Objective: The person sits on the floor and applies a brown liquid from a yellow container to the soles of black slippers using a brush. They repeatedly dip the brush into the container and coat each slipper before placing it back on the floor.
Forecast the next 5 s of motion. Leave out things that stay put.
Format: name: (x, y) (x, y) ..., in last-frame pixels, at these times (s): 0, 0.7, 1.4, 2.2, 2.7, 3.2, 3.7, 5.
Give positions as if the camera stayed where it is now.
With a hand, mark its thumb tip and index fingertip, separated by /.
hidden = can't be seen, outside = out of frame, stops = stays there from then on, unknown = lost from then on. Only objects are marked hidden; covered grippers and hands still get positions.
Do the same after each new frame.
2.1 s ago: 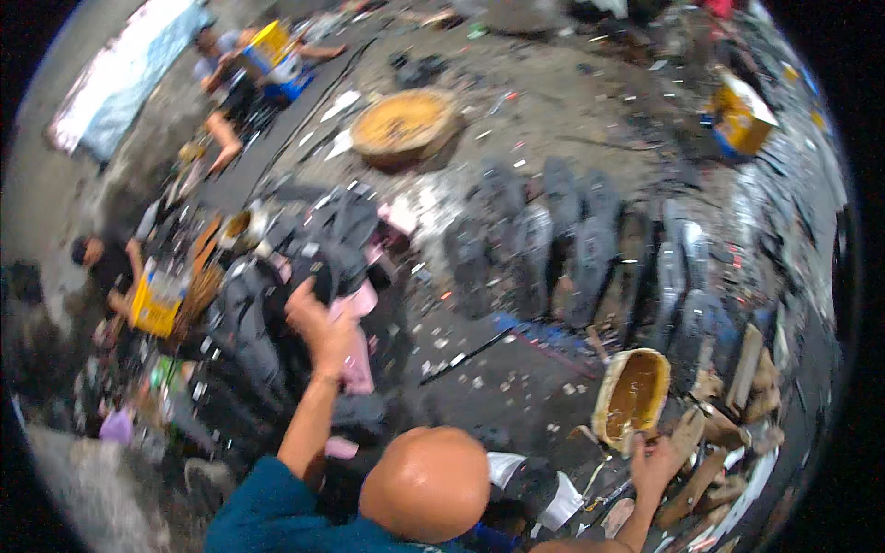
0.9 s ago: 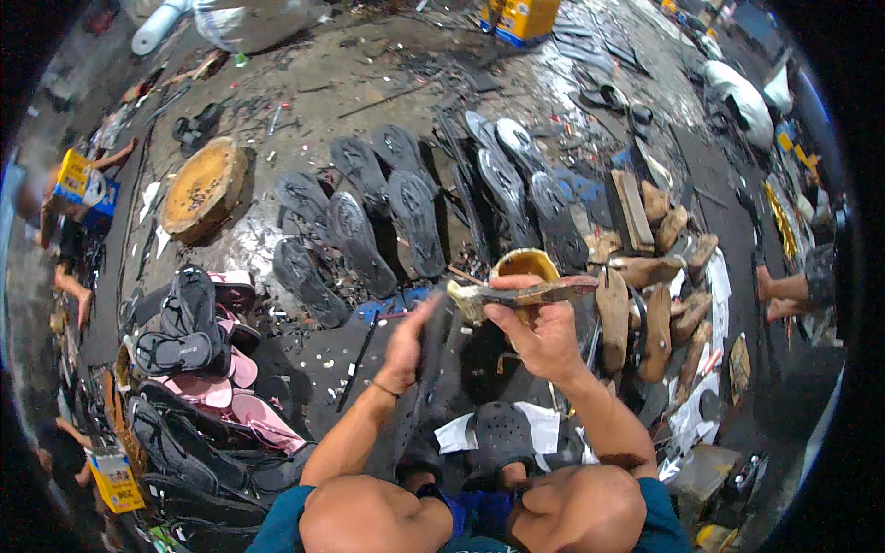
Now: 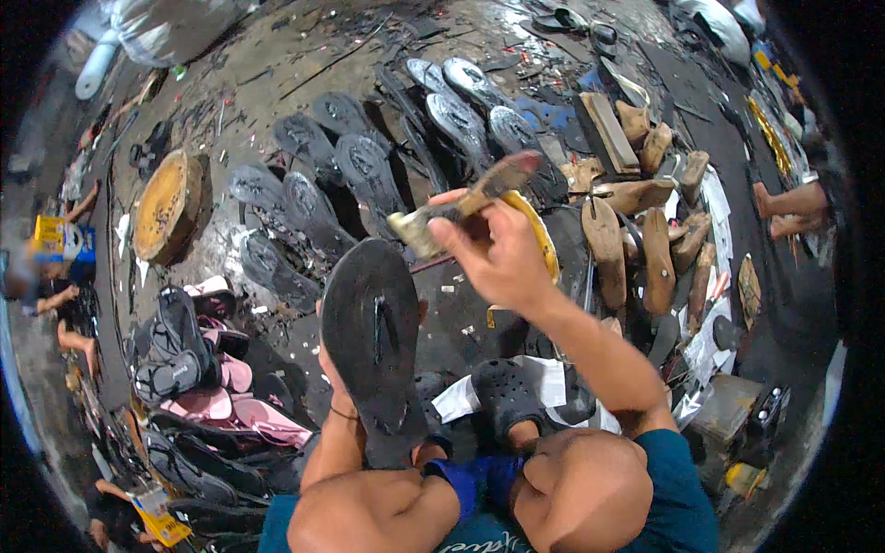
wooden-handled brush: (463, 205) (514, 240) (413, 274) (409, 409) (463, 335) (628, 327) (532, 231) (587, 122)
black slipper: (372, 346) (357, 379) (383, 296) (379, 260) (409, 153) (568, 132) stops
left hand: (334, 311)/(377, 272) (317, 374)/(342, 356) (339, 299)/(375, 290) (352, 274)/(387, 261) (381, 152)/(403, 147) (563, 145)/(558, 141) (318, 278)/(322, 272) (356, 438)/(334, 426)
right hand: (430, 233)/(430, 218) (514, 246)/(518, 232) (396, 321)/(385, 298) (406, 386)/(376, 369) (463, 359)/(457, 334) (599, 328)/(601, 320) (524, 247)/(525, 231) (572, 128)/(577, 135)

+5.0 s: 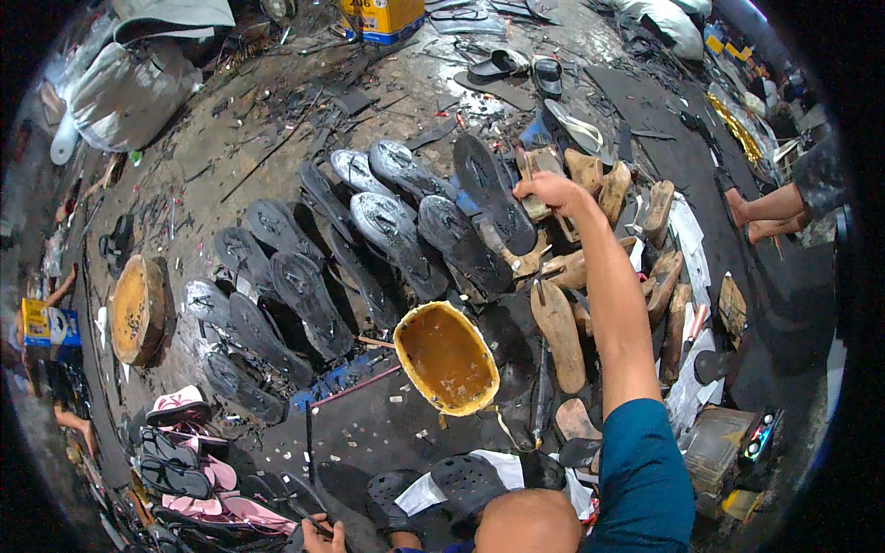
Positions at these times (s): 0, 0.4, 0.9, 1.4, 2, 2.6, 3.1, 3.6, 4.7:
wooden-handled brush: (532, 187) (561, 185) (483, 363) (369, 404) (332, 521) (351, 490) (498, 346) (333, 439) outside
black slipper: (304, 505) (320, 489) (347, 460) (331, 469) (323, 476) (285, 457) (343, 486) (318, 446) (306, 431)
left hand: (337, 526)/(315, 517) (350, 508)/(332, 488) (373, 468)/(344, 443) (285, 428)/(319, 410) (275, 438)/(319, 406) (257, 442)/(284, 402) (313, 494)/(337, 482) (300, 427)/(322, 420) (291, 408)/(321, 399)
right hand: (515, 197)/(524, 202) (536, 206)/(544, 210) (485, 368)/(492, 363) (360, 438)/(352, 412) (320, 510)/(313, 492) (345, 490)/(329, 479) (483, 374)/(490, 358) (328, 468)/(318, 449) (345, 530)/(318, 526)

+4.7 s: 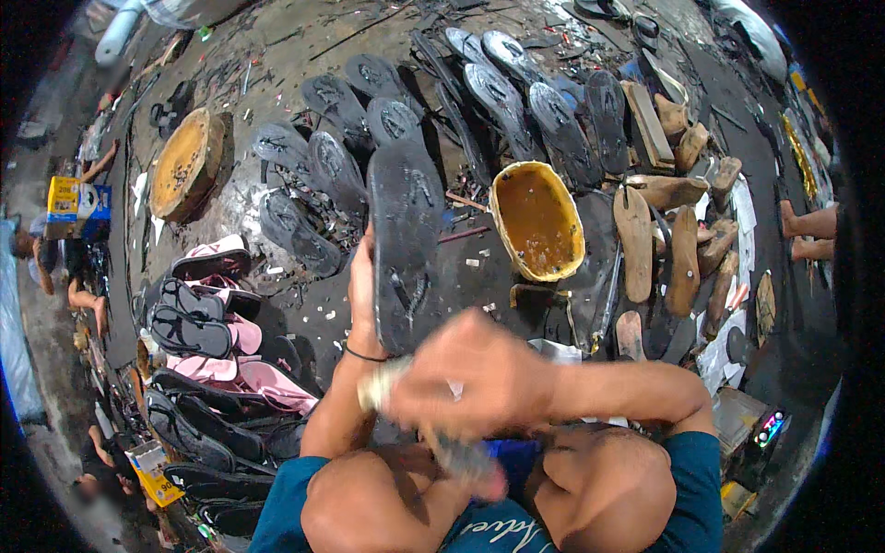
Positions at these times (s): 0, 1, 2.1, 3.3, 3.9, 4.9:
wooden-handled brush: (431, 429) (543, 265) (572, 262) (473, 206) (543, 215) (447, 380)
black slipper: (405, 242) (239, 186) (236, 205) stops
black slipper: (189, 333) (189, 333) (384, 325) (413, 337) (382, 362) (350, 242)
left hand: (379, 229)/(419, 220) (242, 211)/(249, 200) (435, 323)/(422, 286) (354, 298)/(398, 269) (342, 348)/(376, 334) (316, 250)/(356, 227)
right hand: (427, 373)/(399, 360) (526, 274)/(528, 263) (554, 277)/(548, 261) (458, 237)/(454, 219) (543, 221)/(548, 208) (431, 357)/(414, 331)

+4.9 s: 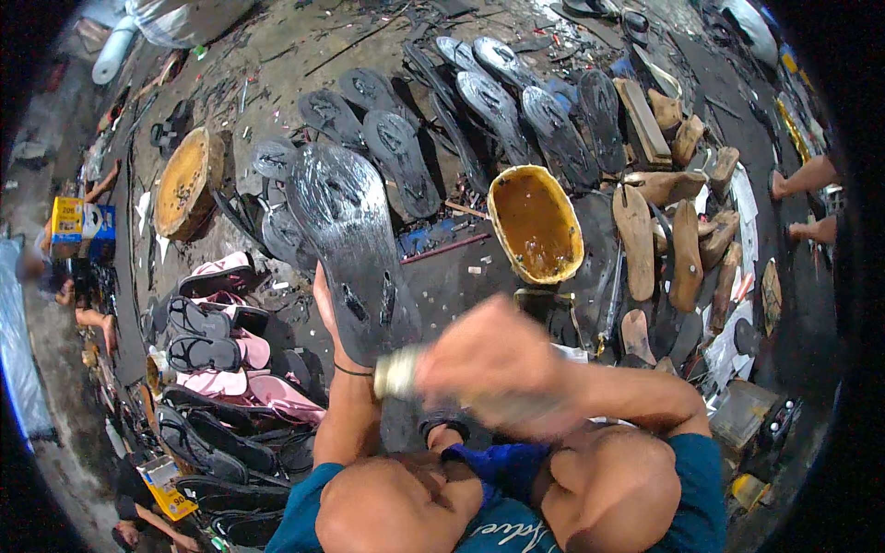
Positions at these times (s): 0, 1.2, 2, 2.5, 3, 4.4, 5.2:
wooden-handled brush: (449, 387) (435, 288) (499, 310) (568, 242) (580, 252) (461, 300) (498, 282)
black slipper: (351, 256) (372, 257) (298, 179) (301, 136) stops
black slipper: (205, 354) (205, 354) (205, 354) (205, 354) (201, 323) (398, 321) (365, 335)
left hand: (319, 265)/(357, 240) (345, 257)/(375, 235) (297, 195)/(313, 181) (309, 217)/(323, 208) (183, 339)/(182, 332) (340, 284)/(396, 251) (322, 303)/(347, 281)
right hand: (433, 366)/(414, 341) (434, 301)/(423, 278) (487, 333)/(487, 319) (545, 257)/(547, 246) (573, 268)/(588, 260) (430, 317)/(427, 290) (480, 305)/(475, 286)

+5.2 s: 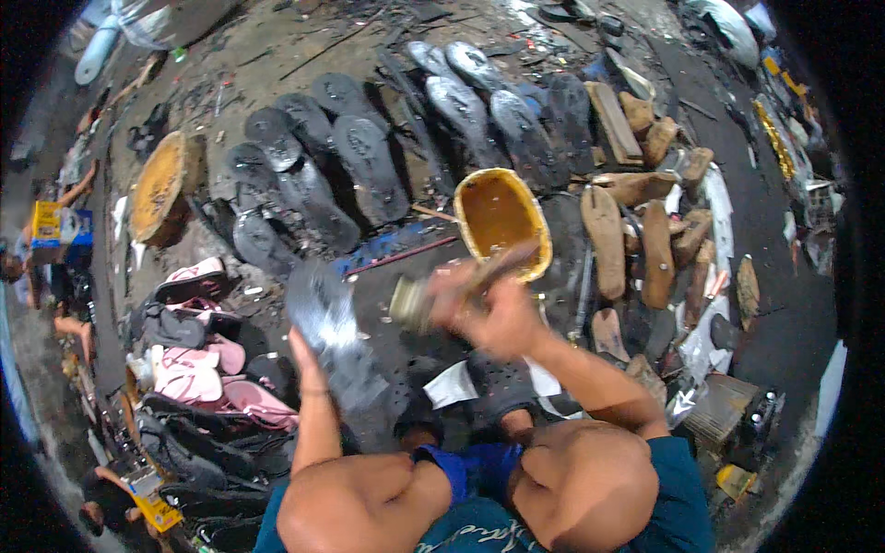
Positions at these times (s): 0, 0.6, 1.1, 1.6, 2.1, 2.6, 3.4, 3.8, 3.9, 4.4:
wooden-handled brush: (463, 283) (531, 285) (414, 362) (393, 430) (423, 418) (462, 330) (564, 207) (548, 259) (545, 270) (497, 250)
black slipper: (336, 339) (346, 326) (323, 256) (365, 260) (387, 259) (252, 211) (222, 185) stops
black slipper: (174, 328) (174, 328) (174, 328) (174, 328) (174, 328) (174, 328) (164, 320) (361, 341) (388, 345) (388, 304)
left hand: (293, 307)/(317, 285) (326, 321)/(353, 313) (281, 279)/(318, 252) (332, 246)/(370, 239) (346, 245)/(378, 240) (237, 227)/(247, 209) (185, 317)/(167, 319) (383, 366)/(371, 338) (421, 359)/(407, 329) (353, 276)/(380, 259)
right hand: (446, 306)/(441, 287) (513, 307)/(506, 290) (413, 378)/(386, 355) (398, 412)/(365, 399) (412, 415)/(381, 401) (447, 354)/(445, 342) (541, 224)/(552, 214) (538, 281)/(552, 273) (530, 290)/(545, 282) (462, 271)/(460, 242)

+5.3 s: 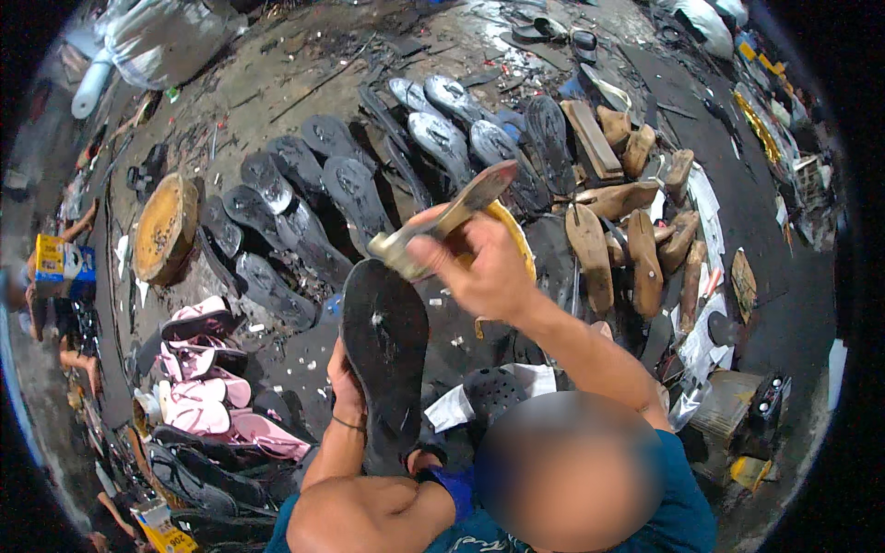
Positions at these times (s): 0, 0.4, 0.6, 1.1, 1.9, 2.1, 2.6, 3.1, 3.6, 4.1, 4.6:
wooden-handled brush: (442, 221) (406, 391) (502, 247) (526, 304) (394, 445) (384, 316) (402, 313) (416, 447) (486, 336) (539, 258) (572, 226)
black slipper: (384, 357) (339, 345) (347, 397) (360, 364) (326, 284) (376, 297) (341, 294) (361, 284) (355, 162) (361, 125) (361, 125)
left hand: (336, 333)/(376, 300) (294, 332)/(315, 313) (301, 355)/(321, 341) (325, 341)/(352, 334) (311, 298)/(341, 284) (328, 293)/(364, 281) (313, 307)/(345, 285) (339, 281)/(372, 271) (343, 172)/(362, 164) (350, 203)/(356, 195) (231, 396)/(200, 402)
right hand: (409, 255)/(410, 237) (394, 395)/(385, 377) (477, 271)/(481, 258) (520, 325)/(520, 310) (388, 402)/(339, 389) (381, 369)/(336, 347) (383, 336)/(372, 316) (404, 438)/(367, 422) (468, 357)/(467, 344) (523, 269)/(524, 258) (545, 236)/(554, 232)

